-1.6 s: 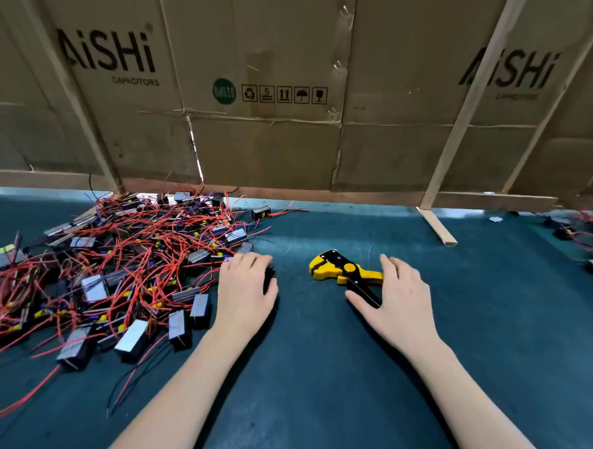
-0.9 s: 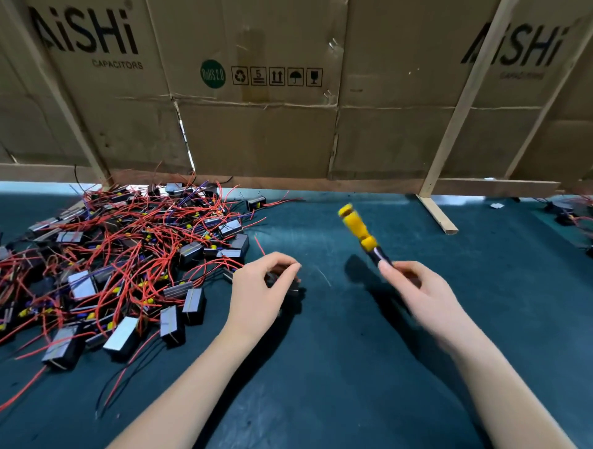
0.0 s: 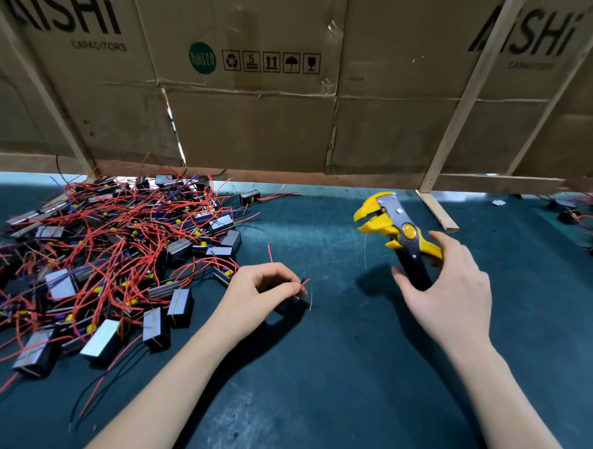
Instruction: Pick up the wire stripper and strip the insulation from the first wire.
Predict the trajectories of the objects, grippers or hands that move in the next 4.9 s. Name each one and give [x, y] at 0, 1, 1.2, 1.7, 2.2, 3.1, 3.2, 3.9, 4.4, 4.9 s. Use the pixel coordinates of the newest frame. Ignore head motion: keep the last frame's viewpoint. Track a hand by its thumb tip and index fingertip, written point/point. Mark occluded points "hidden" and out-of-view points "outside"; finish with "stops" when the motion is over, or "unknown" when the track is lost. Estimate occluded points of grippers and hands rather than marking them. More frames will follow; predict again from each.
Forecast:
yellow and black wire stripper: [404, 231] [342, 265] [342, 264] [366, 258] [338, 264] [346, 261] [350, 261] [336, 261] stops
black capacitor with wire leads: [291, 298] [285, 300] [286, 300] [278, 295] [278, 291] [276, 289] [275, 300] [267, 280] [267, 279] [272, 282]
left hand: [295, 287]/[299, 294] [291, 286]/[295, 299] [292, 285]/[297, 297] [287, 289]/[290, 297] [287, 281]/[291, 288] [290, 280]/[287, 284] [292, 283]/[286, 285] [285, 269]/[281, 272] [286, 270]/[283, 274] [289, 277]/[291, 284]
right hand: [395, 270]/[427, 239] [370, 293]/[385, 279] [371, 295]/[389, 290] [381, 284]/[408, 268] [355, 291]/[380, 273] [363, 291]/[388, 274] [366, 290]/[391, 274] [351, 289]/[377, 279] [355, 295]/[381, 290] [358, 286]/[382, 282]

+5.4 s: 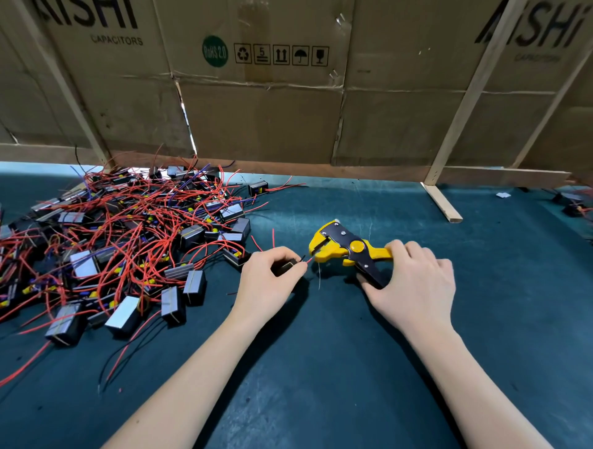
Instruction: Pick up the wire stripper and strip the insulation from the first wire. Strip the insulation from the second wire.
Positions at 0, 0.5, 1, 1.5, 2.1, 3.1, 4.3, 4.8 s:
yellow and black wire stripper: [353, 247] [414, 219] [465, 197] [390, 222] [390, 227] [369, 242] [364, 242] [361, 246]
black capacitor with wire leads: [285, 268] [291, 267] [401, 265] [520, 262] stops
black capacitor with wire leads: [235, 257] [235, 257] [235, 257] [241, 255] [319, 279] [306, 277] [298, 277] [296, 276]
left hand: [305, 264]/[304, 270] [307, 260]/[302, 267] [389, 275]/[400, 248] [257, 262]/[242, 248] [311, 276]/[307, 274] [308, 266]/[311, 267] [302, 262]/[304, 266] [301, 266]/[299, 269]
right hand: [363, 275]/[392, 266] [414, 244]/[451, 237] [448, 222]/[487, 216] [375, 253]/[402, 238] [382, 255]/[415, 242] [379, 269]/[408, 257] [375, 265]/[405, 253] [373, 271]/[401, 260]

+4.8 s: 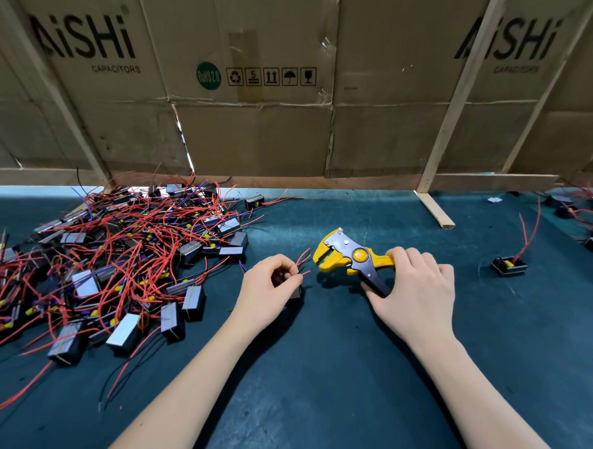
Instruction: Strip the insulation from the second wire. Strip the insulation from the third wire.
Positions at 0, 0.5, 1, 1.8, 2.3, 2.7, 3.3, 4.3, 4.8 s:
yellow and black wire stripper: [355, 256] [344, 261] [351, 253] [353, 247] [433, 230] [406, 228] [410, 229] [361, 249] [358, 247]
black capacitor with wire leads: [292, 288] [293, 288] [281, 279] [396, 253] [417, 234] stops
black capacitor with red, black and blue leads: [231, 252] [231, 252] [231, 252] [233, 251] [245, 255] [289, 280] [293, 292] [278, 278] [276, 277]
left hand: [297, 278]/[295, 281] [299, 275]/[298, 281] [297, 276]/[295, 276] [217, 257]/[232, 238] [241, 261]/[246, 247] [291, 272]/[295, 266] [301, 305]/[311, 292] [294, 261]/[296, 272] [295, 265]/[296, 274]
right hand: [368, 280]/[394, 268] [359, 289]/[384, 281] [363, 277]/[389, 263] [341, 279]/[360, 267] [408, 246]/[432, 258] [384, 252]/[406, 253] [386, 251]/[410, 252] [361, 277]/[392, 267] [364, 274]/[390, 264]

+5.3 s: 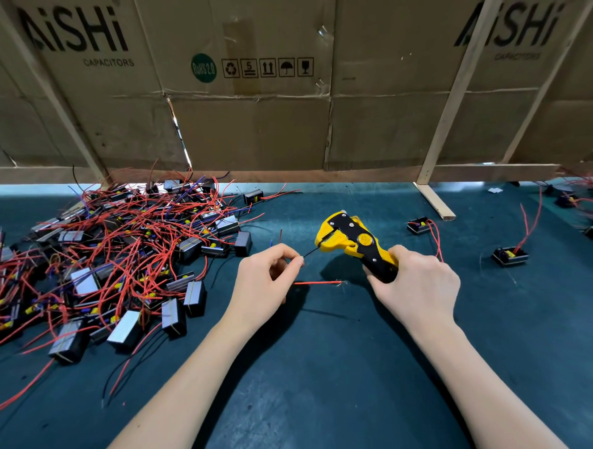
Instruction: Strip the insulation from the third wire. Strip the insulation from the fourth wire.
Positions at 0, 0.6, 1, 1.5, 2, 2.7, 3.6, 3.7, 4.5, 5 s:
yellow and black wire stripper: [360, 241] [361, 243] [358, 244] [357, 245] [363, 242] [411, 221] [391, 226] [392, 228] [370, 234] [376, 234]
black capacitor with red, black and blue leads: [278, 272] [267, 264] [269, 265] [269, 267] [274, 267] [293, 287] hidden hidden [414, 251] [414, 251]
black capacitor with long red leads: [243, 243] [243, 243] [243, 243] [243, 243] [243, 243] [243, 243] [282, 259] [294, 264] [264, 229] [297, 282]
shiny-topped capacitor with red leads: [227, 225] [227, 225] [227, 225] [227, 225] [227, 225] [227, 225] [244, 231] [265, 236] stops
left hand: [299, 258]/[299, 269] [290, 250]/[288, 264] [292, 253]/[288, 267] [293, 254]/[289, 268] [297, 257]/[292, 270] [307, 294]/[296, 279] [266, 278]/[284, 258] [277, 286]/[296, 268] [263, 236]/[256, 225] [299, 281]/[298, 277]
right hand: [369, 267]/[394, 263] [365, 269]/[394, 255] [361, 270]/[388, 257] [366, 273]/[390, 267] [369, 265]/[395, 266] [398, 245]/[427, 237] [365, 251]/[370, 251] [368, 250]/[370, 249] [355, 260]/[360, 262] [362, 259]/[378, 250]

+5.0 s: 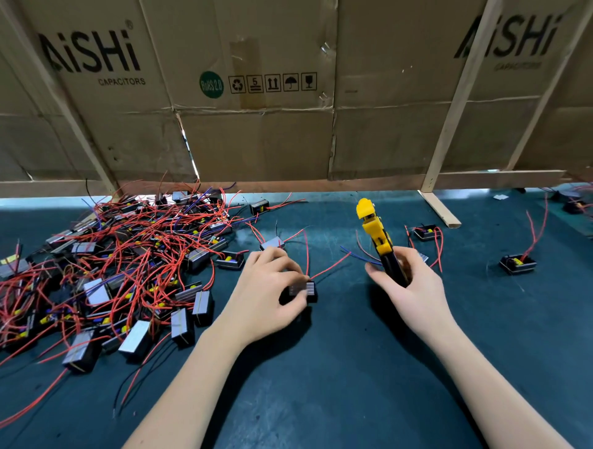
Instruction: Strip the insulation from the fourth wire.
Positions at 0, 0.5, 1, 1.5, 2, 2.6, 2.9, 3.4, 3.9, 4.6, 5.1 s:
yellow and black wire stripper: [381, 243] [388, 240] [384, 246] [373, 256] [373, 257] [367, 258] [387, 243] [353, 256] [350, 256] [357, 261] [367, 256]
black capacitor with long red leads: [303, 292] [300, 294] [288, 308] [289, 308] [278, 320] hidden hidden hidden hidden hidden hidden
left hand: [305, 290]/[304, 287] [295, 269]/[263, 294] [308, 279]/[306, 282] [314, 288]/[322, 289] [319, 308]/[315, 317] [297, 265]/[297, 282] [287, 258]/[288, 272] [299, 263]/[296, 279] [301, 264]/[298, 280] [306, 269]/[302, 284] [313, 272]/[315, 288]
right hand: [368, 268]/[384, 258] [377, 265]/[400, 259] [385, 274]/[411, 259] [384, 286]/[408, 268] [381, 285]/[406, 268] [376, 285]/[402, 268] [386, 267]/[418, 258] [363, 279]/[394, 268] [359, 271]/[388, 274] [367, 280]/[395, 277] [371, 278]/[402, 266]

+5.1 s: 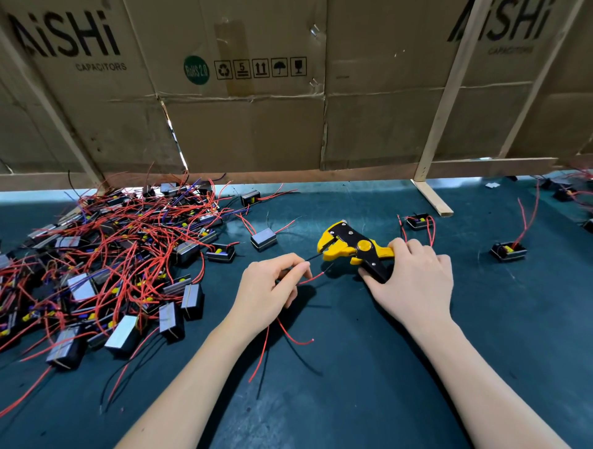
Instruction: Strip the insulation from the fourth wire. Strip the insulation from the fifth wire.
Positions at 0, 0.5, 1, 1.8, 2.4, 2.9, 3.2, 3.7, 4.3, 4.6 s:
yellow and black wire stripper: [359, 246] [352, 247] [354, 245] [409, 221] [421, 211] [344, 269] [370, 241] [364, 242] [344, 250] [343, 250]
black capacitor with wire leads: [220, 253] [220, 253] [220, 253] [220, 253] [228, 252] [277, 279] [295, 288] [299, 287] stops
left hand: [304, 263]/[306, 279] [301, 262]/[303, 282] [304, 264]/[304, 285] [306, 303]/[293, 288] [227, 260]/[223, 244] [283, 273]/[284, 275] [300, 279]/[302, 279] [299, 272]/[301, 276] stops
right hand: [363, 268]/[394, 255] [361, 268]/[388, 265] [361, 268]/[386, 273] [397, 241]/[426, 239] [402, 227]/[429, 227] [332, 288]/[344, 269] [361, 262]/[383, 255] [367, 263]/[399, 253] [357, 268]/[382, 254] [360, 262]/[383, 259]

